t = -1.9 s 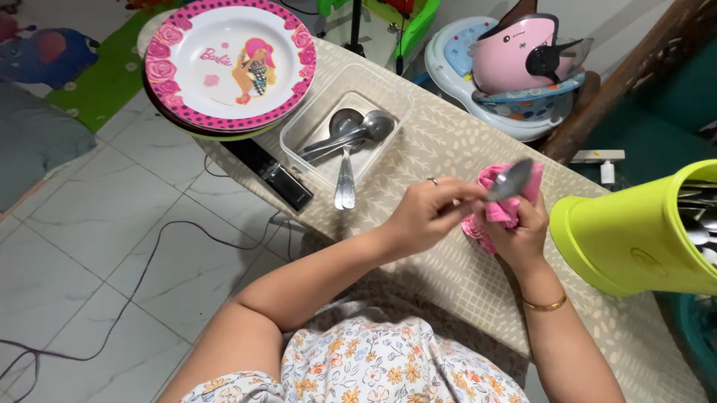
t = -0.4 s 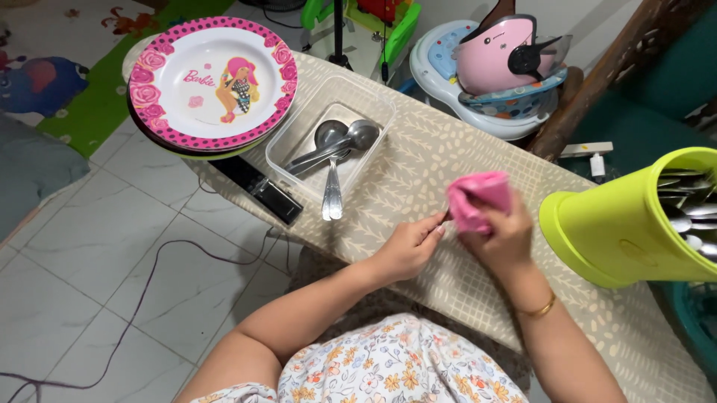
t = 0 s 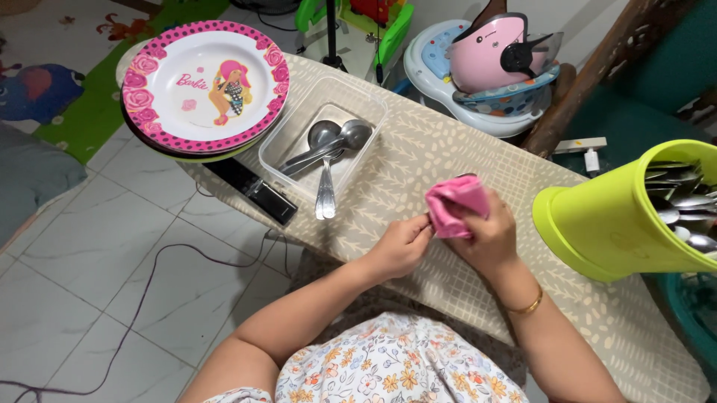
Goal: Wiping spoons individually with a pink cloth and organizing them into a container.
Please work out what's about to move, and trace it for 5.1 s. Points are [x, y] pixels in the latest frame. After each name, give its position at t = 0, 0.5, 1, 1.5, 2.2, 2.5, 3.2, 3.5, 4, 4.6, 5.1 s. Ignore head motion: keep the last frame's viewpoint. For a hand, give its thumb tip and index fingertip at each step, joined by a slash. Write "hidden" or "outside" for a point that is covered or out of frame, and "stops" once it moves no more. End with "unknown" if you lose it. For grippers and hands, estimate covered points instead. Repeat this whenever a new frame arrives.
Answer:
pink cloth: [456, 204] [481, 190] [491, 190] [453, 210] [458, 205] [472, 198] [489, 193] [473, 196] [486, 192] [463, 202] [467, 200]
oval metal spoon: [427, 217] [442, 208] [444, 212] [425, 229] [430, 227] [436, 219] [439, 218] [437, 220] [439, 216] [432, 226] [435, 221]
right hand: [444, 222]/[452, 208] [459, 210]/[472, 189] [466, 206]/[480, 185] [440, 227]/[447, 213] [443, 222]/[453, 207] [459, 221]/[469, 203] [468, 206]/[479, 191] [458, 217]/[467, 199] [462, 205]/[474, 189] [446, 223]/[457, 203] [448, 221]/[462, 202]

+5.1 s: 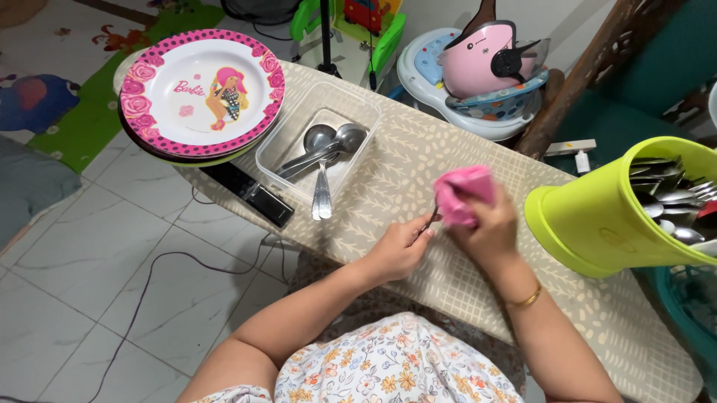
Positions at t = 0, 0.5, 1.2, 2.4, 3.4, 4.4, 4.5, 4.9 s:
pink cloth: [463, 194] [455, 201] [445, 206] [445, 205] [461, 191] [452, 197] [451, 198] [458, 193]
oval metal spoon: [432, 216] [429, 226] [422, 238] [419, 234] [432, 222] [424, 231] [423, 232] [428, 226]
left hand: [431, 233]/[440, 219] [431, 234]/[443, 217] [429, 240]/[431, 239] [428, 240]/[427, 242] [434, 240]/[442, 222] [433, 239]/[440, 229] stops
right hand: [446, 215]/[459, 196] [440, 218]/[448, 202] [434, 225]/[441, 210] [436, 226]/[438, 205] [445, 212]/[453, 191] [436, 215]/[446, 198] [437, 218]/[446, 200] [441, 213]/[450, 193]

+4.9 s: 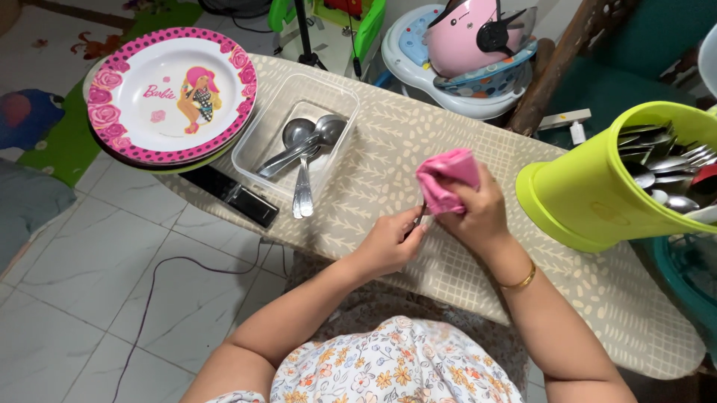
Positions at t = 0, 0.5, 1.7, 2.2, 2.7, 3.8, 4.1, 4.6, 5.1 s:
pink cloth: [447, 178] [441, 182] [441, 186] [438, 184] [438, 182] [439, 188] [468, 161] [460, 162] [426, 190]
oval metal spoon: [420, 214] [417, 219] [414, 221] [415, 221] [414, 220] [414, 223] [425, 208] [416, 201] [405, 221]
left hand: [425, 227]/[433, 215] [424, 226]/[432, 216] [423, 227]/[433, 211] [421, 227]/[424, 228] [422, 228]/[421, 231] [420, 230]/[426, 224] [422, 232]/[434, 214] [417, 222]/[427, 210] [412, 225]/[417, 225]
right hand: [432, 200]/[439, 179] [430, 205]/[434, 182] [429, 206]/[437, 189] [429, 205]/[432, 183] [430, 205]/[433, 186] [419, 198]/[424, 184] [455, 181]/[459, 160] [444, 179]/[450, 163] [410, 206]/[419, 192]

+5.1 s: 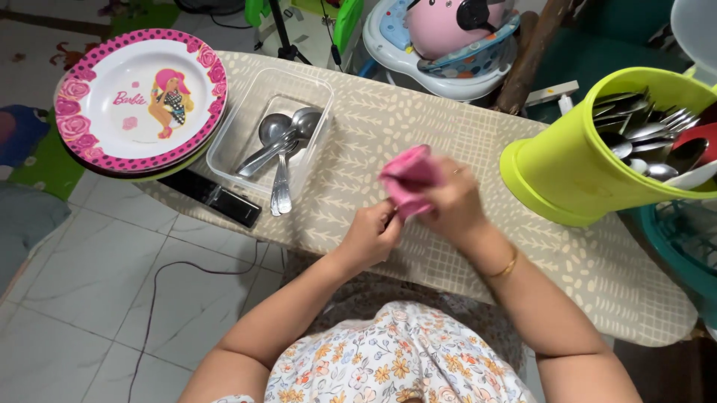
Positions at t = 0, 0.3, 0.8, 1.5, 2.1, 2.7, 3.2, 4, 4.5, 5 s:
pink cloth: [409, 179] [441, 163] [409, 188] [422, 180] [451, 136] [404, 191] [441, 147] [445, 145] [434, 151] [394, 193]
oval metal spoon: [393, 212] [407, 189] [408, 191] [403, 214] [423, 186] [406, 194] [419, 192] [422, 194] [419, 195] [403, 190]
left hand: [401, 215]/[406, 215] [408, 210]/[413, 197] [402, 218]/[401, 216] [408, 218]/[410, 216] [413, 209]/[418, 196] [403, 217]/[407, 218] [410, 213]/[413, 199] [410, 217]/[420, 203] [409, 214]/[417, 201] [402, 218]/[405, 214]
right hand: [394, 196]/[402, 181] [420, 182]/[425, 163] [398, 207]/[404, 191] [407, 190]/[415, 172] [431, 153]/[436, 138] [395, 204]/[399, 190] [424, 167]/[426, 147] [427, 160]/[426, 143] [422, 168]/[424, 157] [393, 209]/[390, 193]

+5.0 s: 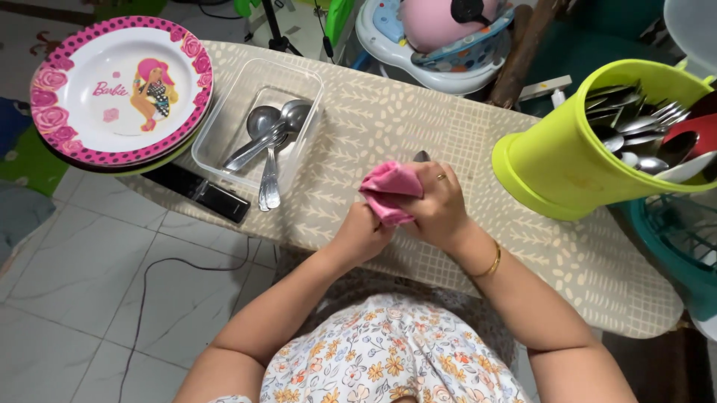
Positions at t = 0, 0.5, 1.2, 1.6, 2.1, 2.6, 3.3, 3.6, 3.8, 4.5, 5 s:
pink cloth: [390, 191] [403, 179] [388, 196] [399, 184] [414, 164] [431, 150] [448, 142] [420, 147] [422, 137] [417, 142] [414, 140]
oval metal spoon: [399, 188] [386, 217] [399, 193] [382, 221] [399, 206] [412, 196] [415, 197] [449, 175] [541, 212] [621, 135] [655, 109]
left hand: [397, 216]/[400, 212] [396, 215]/[397, 216] [396, 221]/[402, 216] [398, 221]/[412, 210] [399, 218]/[408, 198] [401, 223]/[408, 201] [398, 224]/[411, 203] [426, 200]/[435, 188] [495, 210]/[514, 196] [616, 170]/[644, 160] [636, 137]/[660, 120]
right hand: [388, 208]/[385, 191] [390, 192]/[396, 180] [384, 212]/[386, 195] [388, 202]/[392, 185] [406, 180]/[406, 171] [415, 166]/[408, 151] [434, 148]/[439, 137] [406, 178]/[400, 152] [413, 164]/[414, 151] [425, 148]/[421, 134] [402, 166]/[409, 133]

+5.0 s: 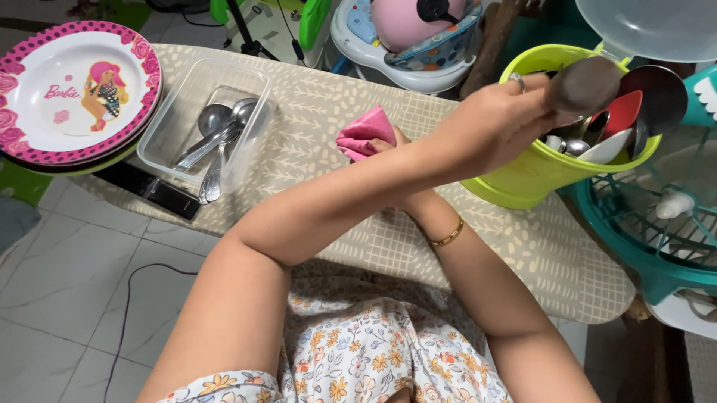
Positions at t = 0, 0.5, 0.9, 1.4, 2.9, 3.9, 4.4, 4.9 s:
pink cloth: [365, 134] [365, 133] [358, 129] [359, 126] [367, 147] stops
oval metal spoon: [574, 96] [555, 78] [576, 42] [559, 79] hidden hidden hidden hidden
round metal soup spoon: [215, 149] [215, 149] [215, 149] [215, 149] [215, 149] [223, 128] [241, 165] [244, 163]
left hand: [560, 124]/[578, 107] [571, 100]/[561, 92] [576, 67]/[562, 55] [550, 89]/[542, 79] [244, 123]/[226, 128] [226, 153]/[226, 155] [240, 142]/[232, 138] [228, 141]/[228, 139]
right hand: [354, 160]/[362, 127] [352, 158]/[348, 136] [343, 174]/[342, 142] [356, 171]/[358, 148] [358, 168]/[346, 150] stops

